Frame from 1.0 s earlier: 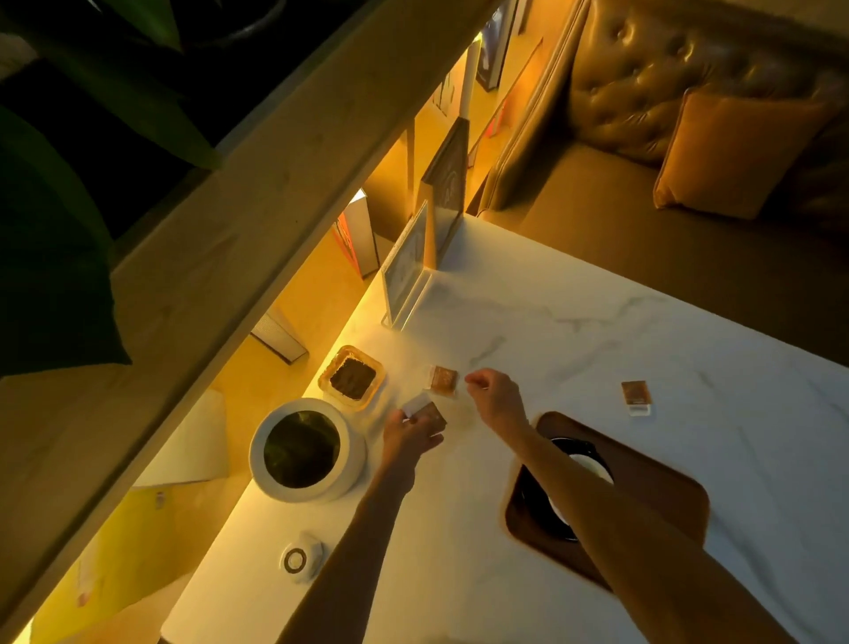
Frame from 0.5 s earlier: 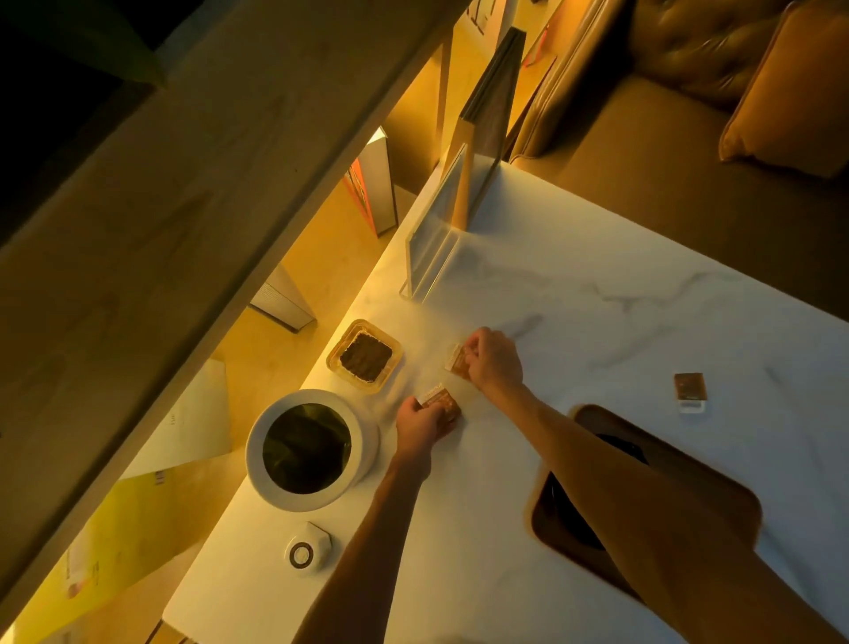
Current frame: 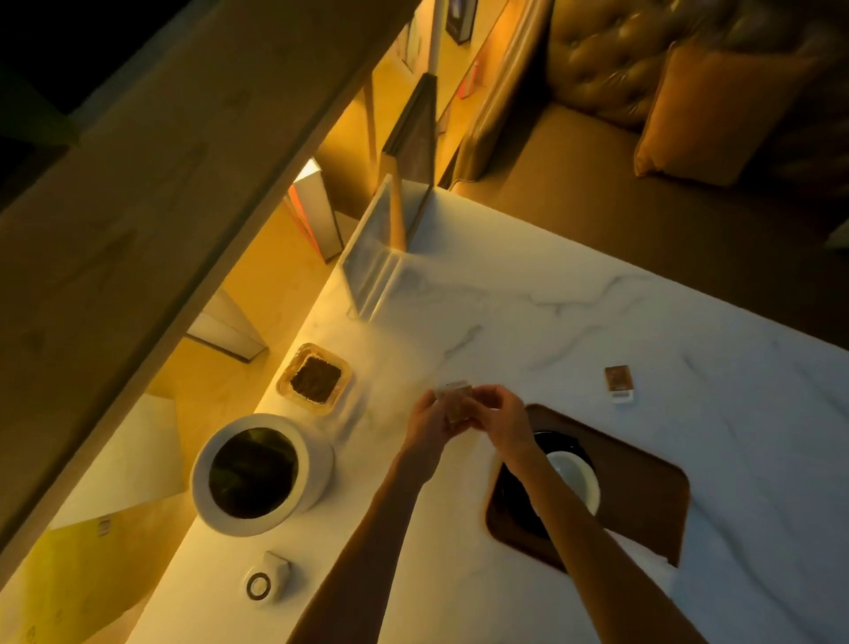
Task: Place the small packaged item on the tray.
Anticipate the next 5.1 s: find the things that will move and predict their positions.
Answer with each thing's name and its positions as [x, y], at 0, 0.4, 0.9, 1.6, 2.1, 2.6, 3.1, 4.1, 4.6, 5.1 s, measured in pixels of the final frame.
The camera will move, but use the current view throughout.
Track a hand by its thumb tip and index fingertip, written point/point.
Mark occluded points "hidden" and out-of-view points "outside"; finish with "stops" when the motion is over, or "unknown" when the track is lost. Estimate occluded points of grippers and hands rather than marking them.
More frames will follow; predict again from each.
small brown and white packet: [452, 405] [549, 385] [552, 375] [571, 388] [686, 495] outside outside outside outside [735, 551]
small brown and white packet: [620, 382] [620, 382] [618, 380] [610, 389] [706, 475] hidden hidden hidden hidden hidden
left hand: [463, 397]/[468, 394] [554, 387]/[558, 383] [555, 376]/[562, 372] [578, 343]/[587, 372] [723, 532]/[705, 461] outside outside outside outside/[797, 588] [707, 565]/[707, 515]
right hand: [463, 402]/[469, 396] [584, 387]/[582, 383] [620, 388]/[629, 388] [629, 393]/[622, 369] [788, 503]/[785, 428] outside outside outside outside [773, 592]/[743, 562]

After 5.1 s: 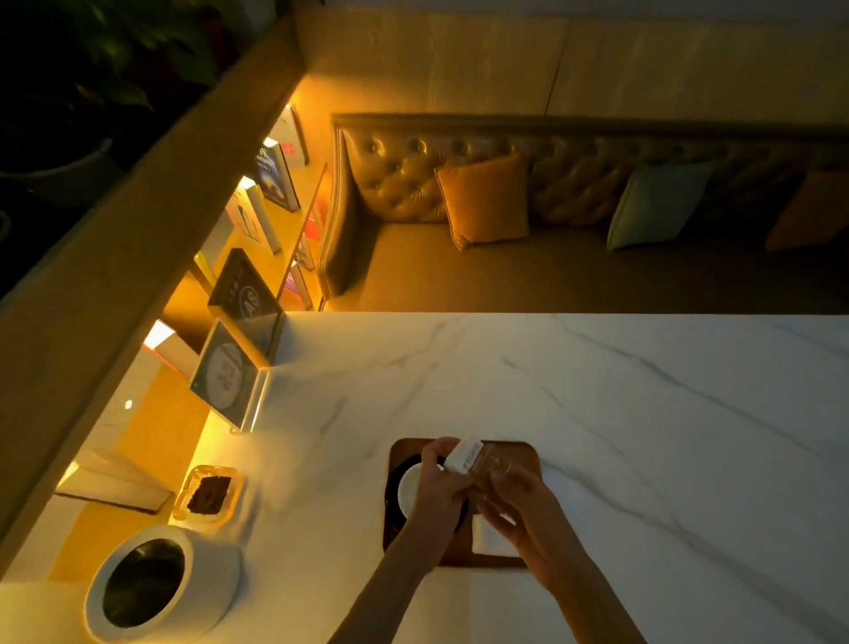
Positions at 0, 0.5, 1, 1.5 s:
small brown and white packet: [478, 462] [507, 461] [506, 468] [506, 474]
left hand: [471, 482]/[462, 449] [492, 460]/[492, 454] [498, 473]/[489, 456] [496, 478]/[494, 462]
right hand: [493, 474]/[482, 467] [519, 461]/[522, 454] [519, 468]/[521, 450] [520, 473]/[520, 458]

